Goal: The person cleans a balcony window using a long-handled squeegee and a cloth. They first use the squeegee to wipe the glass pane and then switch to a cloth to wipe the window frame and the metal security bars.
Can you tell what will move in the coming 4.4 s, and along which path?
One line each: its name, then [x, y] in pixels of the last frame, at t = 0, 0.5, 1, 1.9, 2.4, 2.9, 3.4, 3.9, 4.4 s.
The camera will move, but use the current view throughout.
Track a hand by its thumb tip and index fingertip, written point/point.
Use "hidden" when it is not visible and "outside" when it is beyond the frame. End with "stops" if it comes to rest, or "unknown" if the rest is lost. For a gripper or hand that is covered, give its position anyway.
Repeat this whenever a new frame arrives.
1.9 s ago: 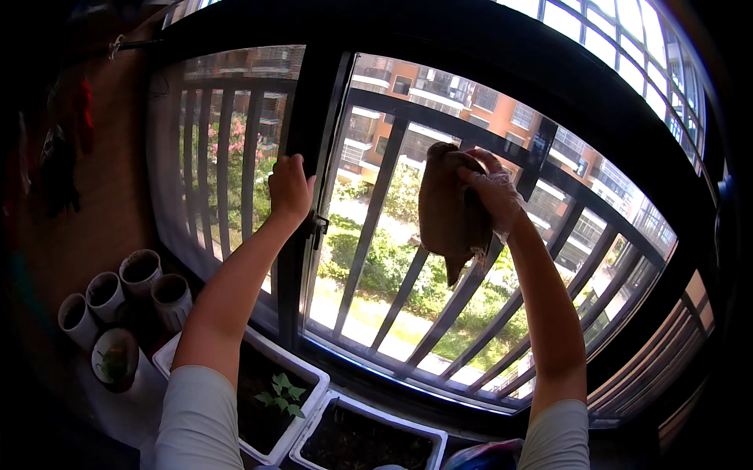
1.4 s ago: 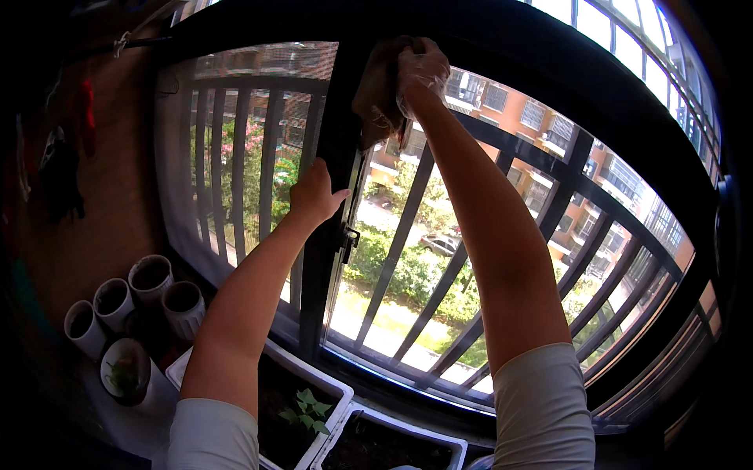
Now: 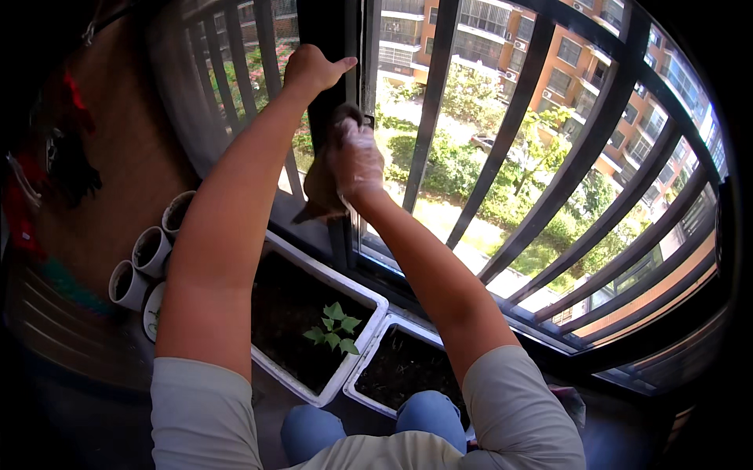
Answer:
brown-gray cleaning cloth: [327, 170] [330, 205] [341, 214] [321, 192] [317, 194] [333, 278] [410, 253] [490, 253] [572, 125]
left hand: [358, 63]/[315, 71] [347, 58]/[298, 69] [338, 57]/[302, 68] [347, 52]/[320, 49] [340, 50]/[304, 43] unknown
right hand: [335, 139]/[344, 127] [336, 178]/[342, 169] [347, 186]/[350, 180] [327, 172]/[346, 154] [336, 182]/[348, 173] [346, 257]/[339, 260] [424, 233]/[411, 223] [516, 228]/[509, 190] [569, 105]/[576, 49]

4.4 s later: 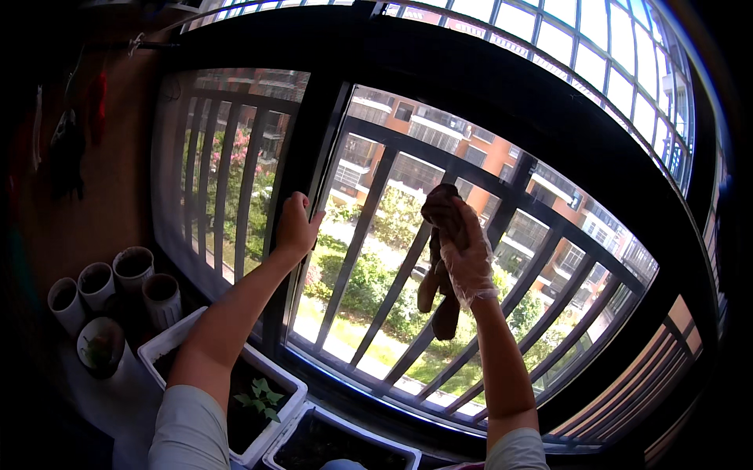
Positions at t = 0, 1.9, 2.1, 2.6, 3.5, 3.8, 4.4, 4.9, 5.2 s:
brown-gray cleaning cloth: [442, 249] [594, 197] [628, 224] [651, 265] [637, 307] [586, 262] [456, 187] [413, 124] [459, 182]
left hand: [321, 216]/[309, 202] [297, 202]/[280, 179] [294, 202]/[278, 179] [268, 196]/[254, 177] [247, 194]/[238, 173] [255, 198]/[244, 175] [296, 207]/[282, 185] [309, 209]/[294, 187] [302, 207]/[287, 184]
right hand: [442, 237]/[452, 201] [607, 202]/[594, 180] [637, 232]/[628, 212] [656, 255]/[653, 240] [656, 278]/[656, 278] [608, 222]/[609, 225] [448, 129]/[460, 126] [362, 89]/[364, 89] [436, 106]/[439, 103]

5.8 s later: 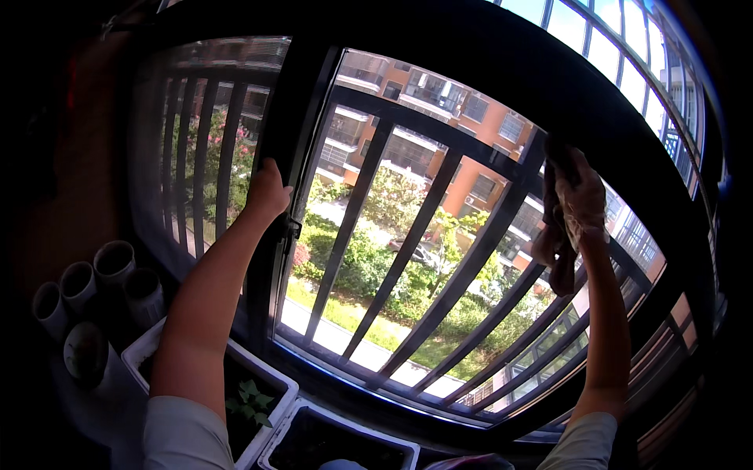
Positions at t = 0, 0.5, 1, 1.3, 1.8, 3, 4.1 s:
brown-gray cleaning cloth: [557, 217] [326, 77] [357, 115] [341, 97] [367, 112] [328, 249] [593, 240]
left hand: [287, 188]/[269, 167] [298, 190]/[279, 166] [292, 188]/[276, 165] [297, 189]/[281, 165] [297, 189]/[279, 164] [290, 186]/[269, 165] [252, 177]/[235, 154]
right hand: [563, 169]/[565, 145] [346, 54]/[355, 52] [350, 61]/[348, 49] [356, 46]/[359, 35] [342, 49]/[341, 41] [316, 203]/[312, 189] [604, 180]/[601, 169]

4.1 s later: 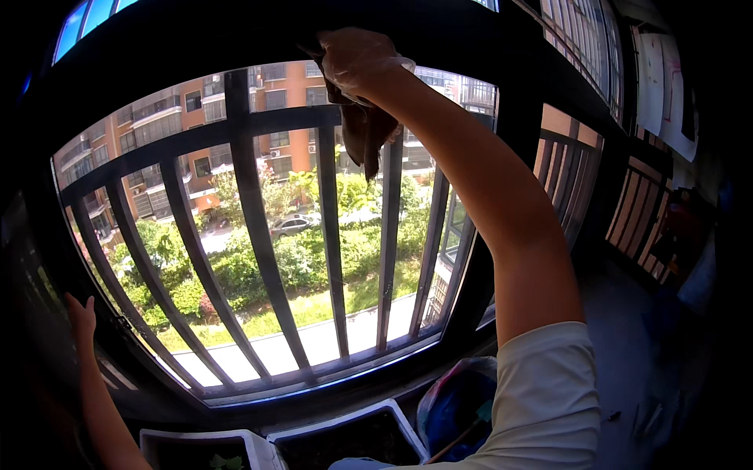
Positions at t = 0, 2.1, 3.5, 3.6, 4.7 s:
brown-gray cleaning cloth: [362, 123] [449, 331] [418, 371] [414, 373] [405, 428]
right hand: [330, 55]/[324, 48] [459, 296]/[465, 293] [428, 372]/[407, 352] [422, 375]/[404, 357] [407, 433]/[395, 409]

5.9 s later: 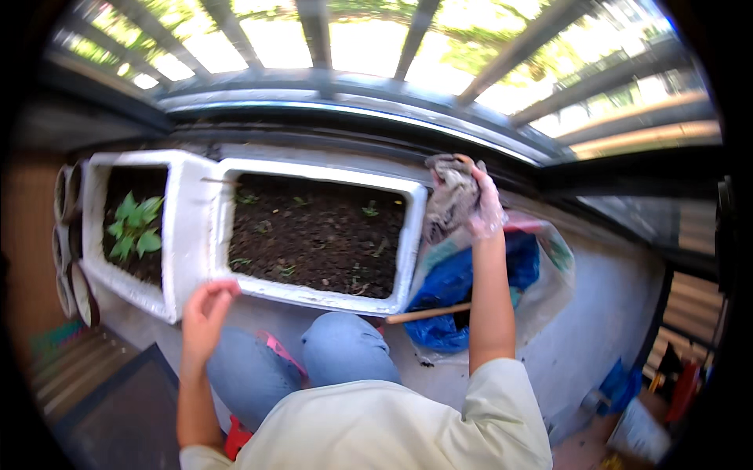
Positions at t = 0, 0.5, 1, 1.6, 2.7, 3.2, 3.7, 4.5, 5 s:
brown-gray cleaning cloth: [451, 197] [377, 209] [348, 231] [277, 169] hidden hidden hidden [74, 34] [184, 48]
right hand: [474, 165]/[456, 156] [390, 176]/[372, 167] [385, 177]/[338, 183] [305, 198]/[278, 108] unknown

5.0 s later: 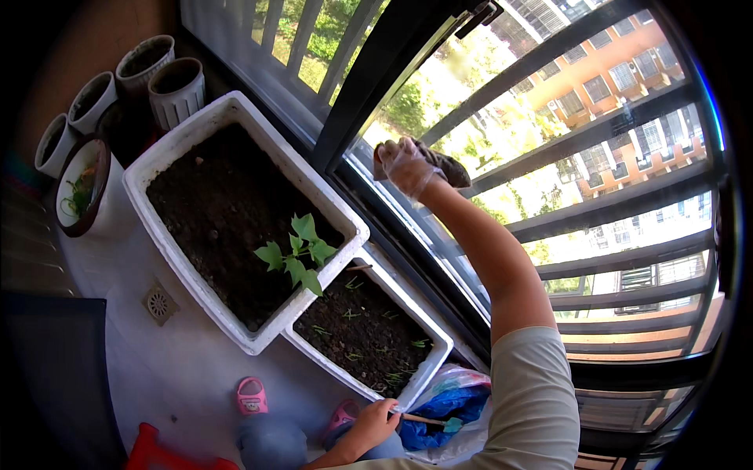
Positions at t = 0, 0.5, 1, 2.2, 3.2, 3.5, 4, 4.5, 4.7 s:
brown-gray cleaning cloth: [431, 162] [406, 89] [518, 173] [710, 250] [589, 299] [568, 341] [514, 267] [508, 334] [479, 361]
left hand: [398, 413]/[395, 404] [389, 397]/[388, 383] [379, 399]/[379, 386] [344, 364]/[344, 355] [340, 356]/[343, 356] [343, 365]/[345, 364] [368, 384]/[369, 381] [298, 395]/[300, 391] [300, 402]/[302, 398]
right hand: [397, 157]/[390, 143] [399, 101]/[401, 81] [524, 201]/[525, 186] [708, 261]/[718, 259] [584, 313]/[592, 309] [563, 335]/[572, 337] [498, 260]/[500, 253] [513, 331]/[519, 329] [499, 349]/[498, 335]

